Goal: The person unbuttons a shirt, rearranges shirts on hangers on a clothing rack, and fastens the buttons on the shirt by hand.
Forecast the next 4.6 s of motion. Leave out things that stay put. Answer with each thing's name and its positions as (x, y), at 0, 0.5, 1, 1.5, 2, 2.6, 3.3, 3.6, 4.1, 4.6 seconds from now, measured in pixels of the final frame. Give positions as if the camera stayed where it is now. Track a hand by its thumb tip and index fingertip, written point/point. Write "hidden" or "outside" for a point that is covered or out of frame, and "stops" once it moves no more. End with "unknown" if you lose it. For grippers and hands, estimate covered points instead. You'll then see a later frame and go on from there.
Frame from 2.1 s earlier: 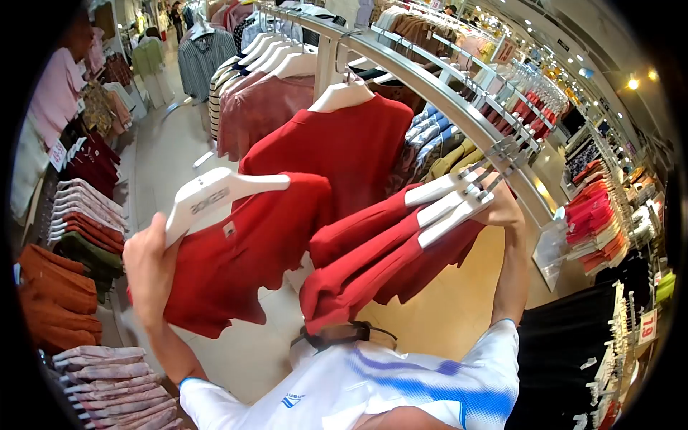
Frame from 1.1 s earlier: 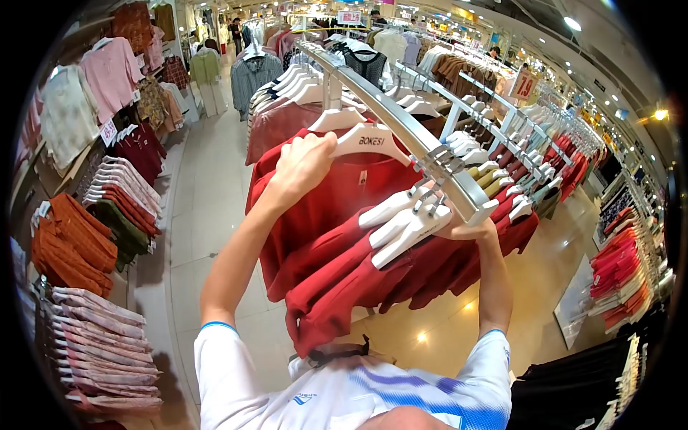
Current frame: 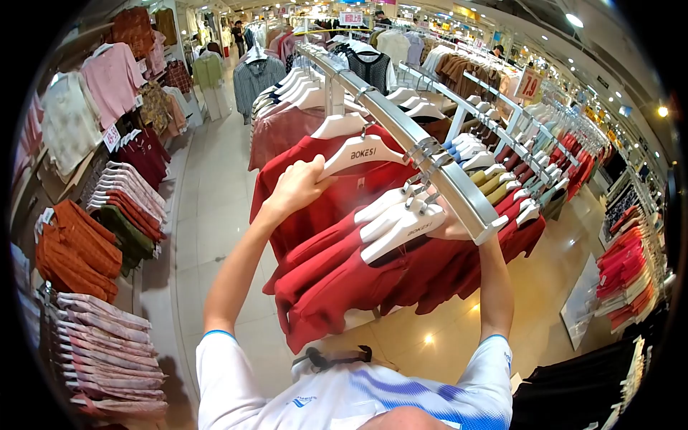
red shirt on white hanger: (339, 199) (330, 221) stops
red shirt on white hanger: (301, 153) (301, 153) (315, 149) (249, 163) (195, 192) (149, 197) (184, 191) (170, 194) (163, 188) (207, 194)
red buttoned shirt with tag on hanger: (365, 282) (361, 290) (362, 285) (321, 307) stops
left hand: (333, 179)/(313, 173) (324, 186)/(303, 177) (305, 168)/(291, 154) (272, 145)/(267, 134) (176, 163)/(178, 154) (177, 158)/(179, 155) (169, 194)/(165, 187) (156, 180)/(158, 171) (158, 176)/(163, 165) (247, 164)/(255, 159)
right hand: (425, 231)/(427, 200) (423, 235)/(423, 210) (419, 235)/(417, 189) (436, 263)/(481, 235) (179, 283)/(180, 272) (142, 248)/(153, 239) (154, 234)/(166, 223) (205, 215)/(211, 204) (207, 242)/(209, 229) (257, 292)/(261, 287)

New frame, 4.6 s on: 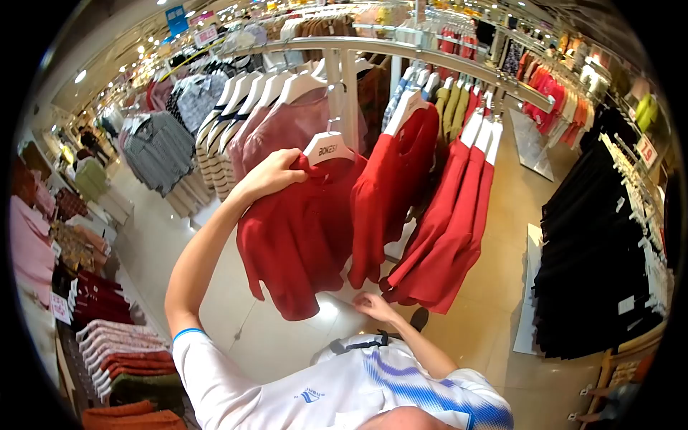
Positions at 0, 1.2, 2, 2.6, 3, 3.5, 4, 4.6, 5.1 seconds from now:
red shirt on white hanger: (389, 183) (389, 183) (389, 183) (401, 169) (380, 168) (360, 165) (315, 156) stops
red shirt on white hanger: (301, 231) (331, 163) (328, 170) (286, 258) (269, 285) (263, 310) (285, 329) (378, 256) (400, 175)
left hand: (302, 175)/(300, 167) (350, 109)/(343, 103) (355, 114)/(350, 111) (241, 247)/(235, 240) (216, 281)/(210, 276) (202, 326)/(196, 316) (237, 357)/(227, 340) (363, 225)/(351, 218) (417, 113)/(409, 108)
right hand: (356, 308)/(353, 301) (385, 309)/(384, 307) (358, 309)/(355, 300) (347, 171)/(392, 143) (324, 155)/(365, 125) (303, 156)/(343, 124) (310, 249)/(334, 207) (415, 342)/(410, 338) (431, 336)/(426, 329)

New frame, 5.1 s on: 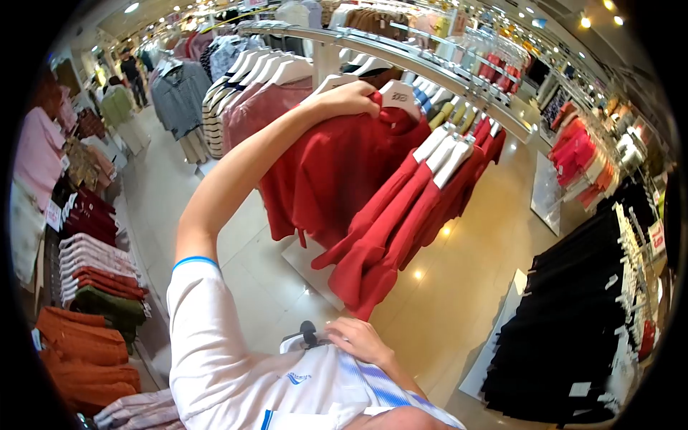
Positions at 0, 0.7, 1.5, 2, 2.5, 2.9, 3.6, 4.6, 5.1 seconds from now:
red shirt on white hanger: (344, 172) (325, 191) (329, 199) (334, 192) (340, 181) (344, 174) (346, 173) (334, 151) (334, 151)
red buttoned shirt with tag on hanger: (403, 236) (403, 236) (403, 236) (403, 236) (403, 236) (403, 236) (403, 236) (439, 213) (420, 205)
left hand: (376, 115)/(373, 110) (359, 129)/(353, 119) (366, 140)/(362, 133) (358, 143)/(349, 128) (351, 142)/(328, 135) (346, 141)/(322, 136) (329, 164)/(309, 161) (420, 216)/(398, 192) (399, 201)/(378, 183)
right hand: (333, 337)/(331, 329) (329, 338)/(325, 333) (336, 340)/(331, 334) (341, 340)/(337, 334) (353, 339)/(349, 334) (366, 341)/(360, 337) (371, 314)/(366, 309) (479, 147)/(484, 123) (447, 142)/(444, 124)

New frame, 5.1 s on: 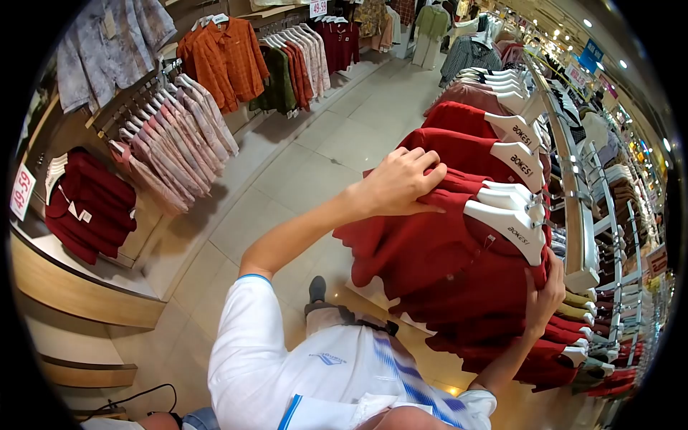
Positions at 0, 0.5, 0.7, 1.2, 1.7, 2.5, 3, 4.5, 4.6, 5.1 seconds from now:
red buttoned shirt with tag on hanger: (451, 258) (454, 242) (450, 236) (428, 243) (423, 249) (420, 259) (421, 257) (439, 275) (439, 274) (433, 267)
left hand: (438, 208)/(440, 170) (450, 190)/(450, 153) (440, 188)/(447, 144) (382, 253)/(382, 237) (359, 246)/(363, 238) (346, 244)/(350, 235) (347, 273)/(349, 262) (368, 321)/(369, 312) (362, 322)/(363, 313) (341, 318)/(348, 301)
right hand: (534, 270)/(551, 254) (534, 255)/(551, 238) (536, 261)/(566, 251) (466, 307)/(483, 304) (458, 325)/(469, 326) (459, 321)/(466, 320) (434, 334)/(440, 327) (405, 350)/(409, 342) (398, 350)/(403, 342) (418, 340)/(418, 335)

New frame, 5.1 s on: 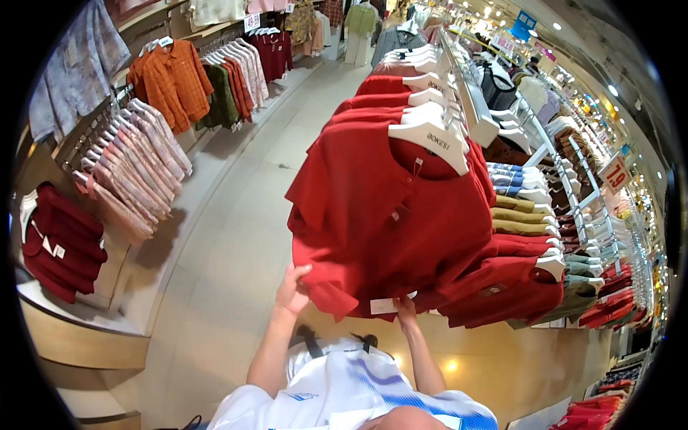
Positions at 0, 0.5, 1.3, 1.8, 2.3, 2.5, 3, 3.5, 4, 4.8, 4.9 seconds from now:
red buttoned shirt with tag on hanger: (387, 220) (370, 221) (369, 218) (374, 218) (391, 207) (391, 206) (390, 207) (386, 207) (382, 203) stops
left hand: (310, 267)/(313, 252) (306, 281)/(313, 268) (268, 286)/(268, 275) (276, 277)/(270, 273) (361, 285)/(363, 284) (360, 284)/(358, 289) (359, 281)/(353, 286) (345, 278)/(343, 285) (326, 288)/(323, 290) (394, 300)/(391, 301) (401, 304)/(398, 306)
right hand: (393, 296)/(392, 293) (378, 249)/(388, 234) (353, 282)/(364, 292) (364, 284)/(364, 295) (359, 293)/(356, 297) (359, 291)/(358, 296) (366, 284)/(365, 289) (380, 272)/(374, 275) (377, 296)/(374, 297) (492, 305)/(501, 303) (503, 298)/(510, 298)

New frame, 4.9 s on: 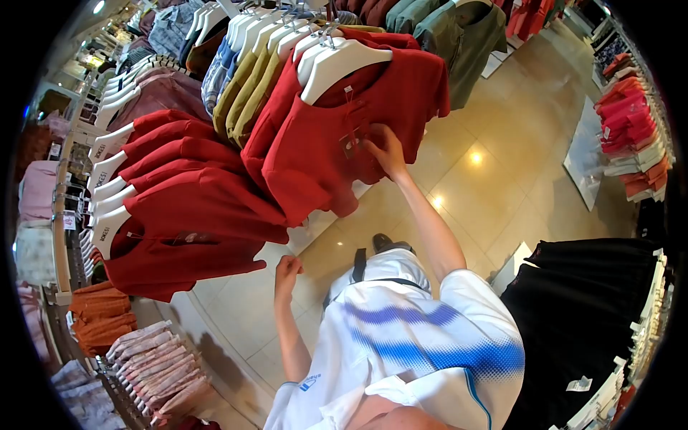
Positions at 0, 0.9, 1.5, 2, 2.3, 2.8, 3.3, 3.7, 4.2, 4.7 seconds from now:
red buttoned shirt with tag on hanger: (188, 236) (194, 232) (190, 234) (170, 245) (176, 238) (177, 231) stops
left hand: (298, 259)/(299, 261) (234, 270)/(231, 277) (172, 254)/(169, 252) (182, 261)/(182, 260) (186, 257)/(185, 257) (180, 255)/(175, 260) (174, 258)/(172, 264) (172, 250)/(170, 257) (170, 255)/(169, 263) (167, 261)/(166, 266)
right hand: (373, 137)/(380, 126) (284, 270)/(278, 261) (183, 241)/(180, 229) (157, 300)/(157, 298) (152, 293)/(153, 284) (177, 244)/(172, 233) (178, 241)/(174, 230) (166, 234)/(160, 218) (164, 232)/(162, 228) (165, 225)/(163, 212)

